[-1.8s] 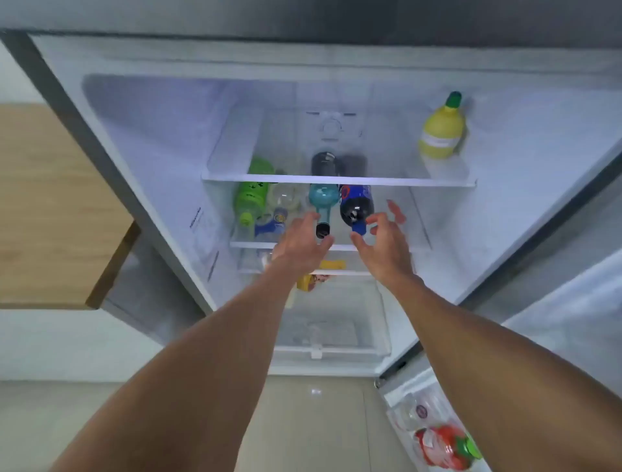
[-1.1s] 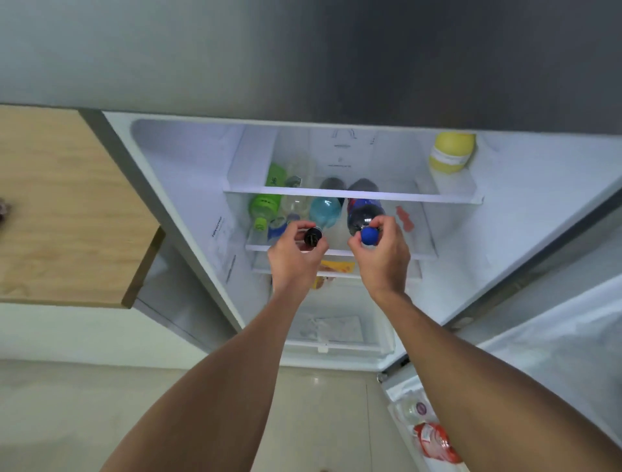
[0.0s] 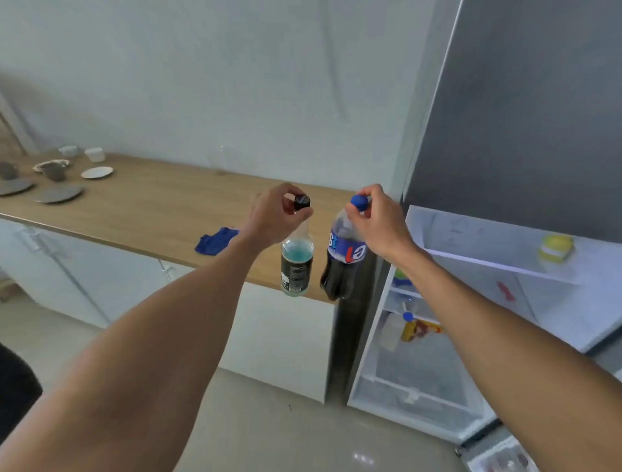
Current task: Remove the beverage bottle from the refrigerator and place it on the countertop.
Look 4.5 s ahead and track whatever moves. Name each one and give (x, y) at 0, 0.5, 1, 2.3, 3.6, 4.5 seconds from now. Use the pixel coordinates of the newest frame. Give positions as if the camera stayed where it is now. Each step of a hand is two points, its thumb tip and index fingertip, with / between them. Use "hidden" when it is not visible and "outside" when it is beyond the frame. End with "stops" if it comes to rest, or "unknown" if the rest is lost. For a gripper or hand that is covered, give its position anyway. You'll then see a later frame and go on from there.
black-capped bottle of blue drink: (297, 253) (288, 221) (286, 208) stops
blue-capped cola bottle: (344, 253) (315, 219) (313, 205) stops
green tea bottle: (400, 276) hidden hidden (401, 258) (315, 281) (280, 241)
clear bottle of pale liquid: hidden hidden hidden (421, 261) (376, 290) (304, 242)
left hand: (311, 211)/(303, 198) (296, 182)/(289, 173) (290, 189)/(279, 175) (408, 274)/(398, 267) (328, 248)/(317, 234) (284, 209)/(277, 202)
right hand: (350, 204)/(358, 198) (309, 179)/(317, 177) (314, 197)/(323, 188) (418, 271)/(429, 272) (387, 249)/(389, 241) (297, 211)/(302, 203)

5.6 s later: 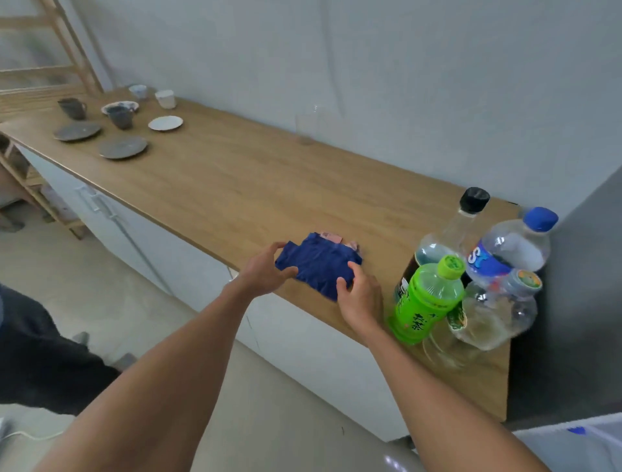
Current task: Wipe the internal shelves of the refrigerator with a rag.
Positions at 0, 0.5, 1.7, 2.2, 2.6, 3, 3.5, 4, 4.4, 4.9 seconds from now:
dark blue rag: (320, 262) (321, 266) outside outside outside outside outside outside outside outside
left hand: (298, 270)/(286, 246) (303, 263)/(302, 254) outside outside outside stops
right hand: (340, 278)/(350, 264) (333, 269)/(338, 260) outside outside outside outside outside outside outside outside

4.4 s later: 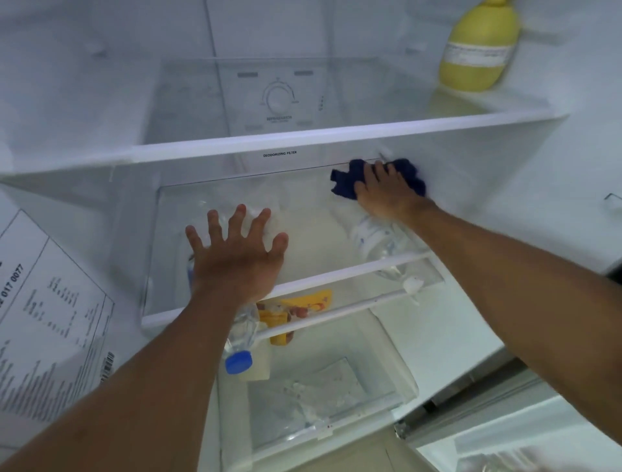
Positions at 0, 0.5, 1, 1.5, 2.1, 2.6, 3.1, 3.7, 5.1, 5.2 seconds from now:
dark blue rag: (377, 179) (358, 164) (363, 189) (373, 187) (365, 164) (377, 172) (403, 202) (332, 171) (347, 178) (293, 190)
left hand: (280, 234)/(264, 206) (280, 233)/(263, 205) (280, 233)/(262, 206) (280, 234)/(265, 206) (281, 234)/(264, 206) (280, 233)/(265, 206) (281, 233)/(264, 206) (267, 228)/(243, 209) (239, 228)/(228, 204) (237, 227)/(226, 204)
right hand: (361, 182)/(372, 165) (337, 171)/(347, 160) (356, 200)/(352, 184) (368, 203)/(367, 182) (335, 175)/(364, 153) (362, 182)/(371, 173) (388, 211)/(402, 187) (317, 181)/(325, 162) (336, 179)/(345, 172) (291, 195)/(294, 189)

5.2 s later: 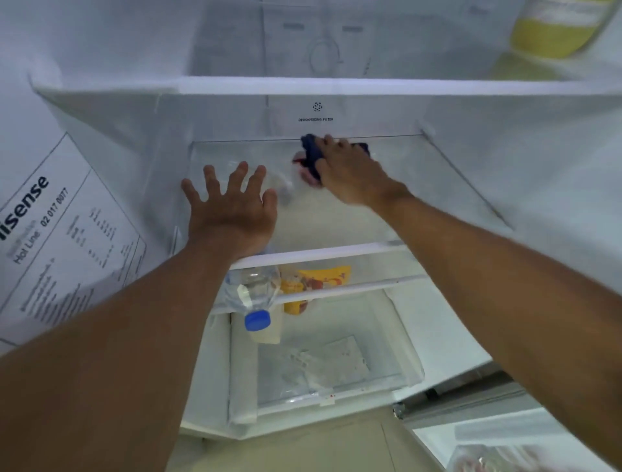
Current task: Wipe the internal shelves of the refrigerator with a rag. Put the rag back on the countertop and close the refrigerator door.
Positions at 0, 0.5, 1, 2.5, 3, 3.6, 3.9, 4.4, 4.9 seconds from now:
dark blue rag: (327, 158) (332, 154) (337, 202) hidden hidden hidden hidden hidden hidden
left hand: (267, 189)/(257, 165) (266, 188)/(260, 165) (313, 183)/(282, 196) unknown
right hand: (324, 162)/(327, 157) (323, 161)/(338, 167) (332, 179)/(341, 182) unknown

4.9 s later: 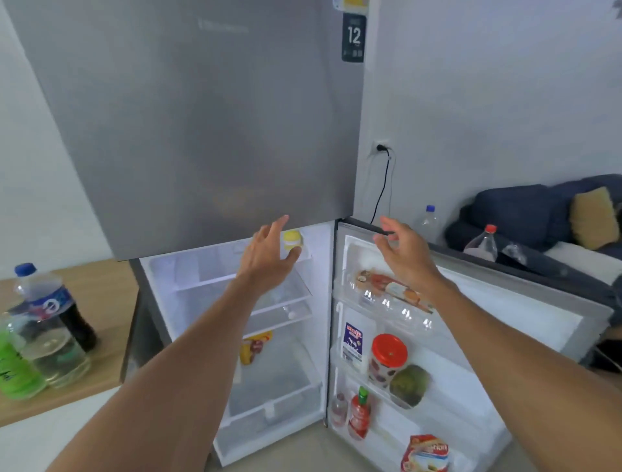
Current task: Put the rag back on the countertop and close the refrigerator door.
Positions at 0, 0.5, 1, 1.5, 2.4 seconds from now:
lower refrigerator door: (452, 355) (442, 333) (419, 354) (340, 360) (272, 341)
left hand: (297, 246)/(283, 217) (305, 233)/(290, 198) (282, 232)/(265, 197) (215, 238)/(197, 200) (179, 252)/(159, 219)
right hand: (376, 237)/(381, 221) (388, 242)/(387, 228) (378, 255)/(378, 236) (338, 263)/(340, 241) (265, 279)/(279, 245)

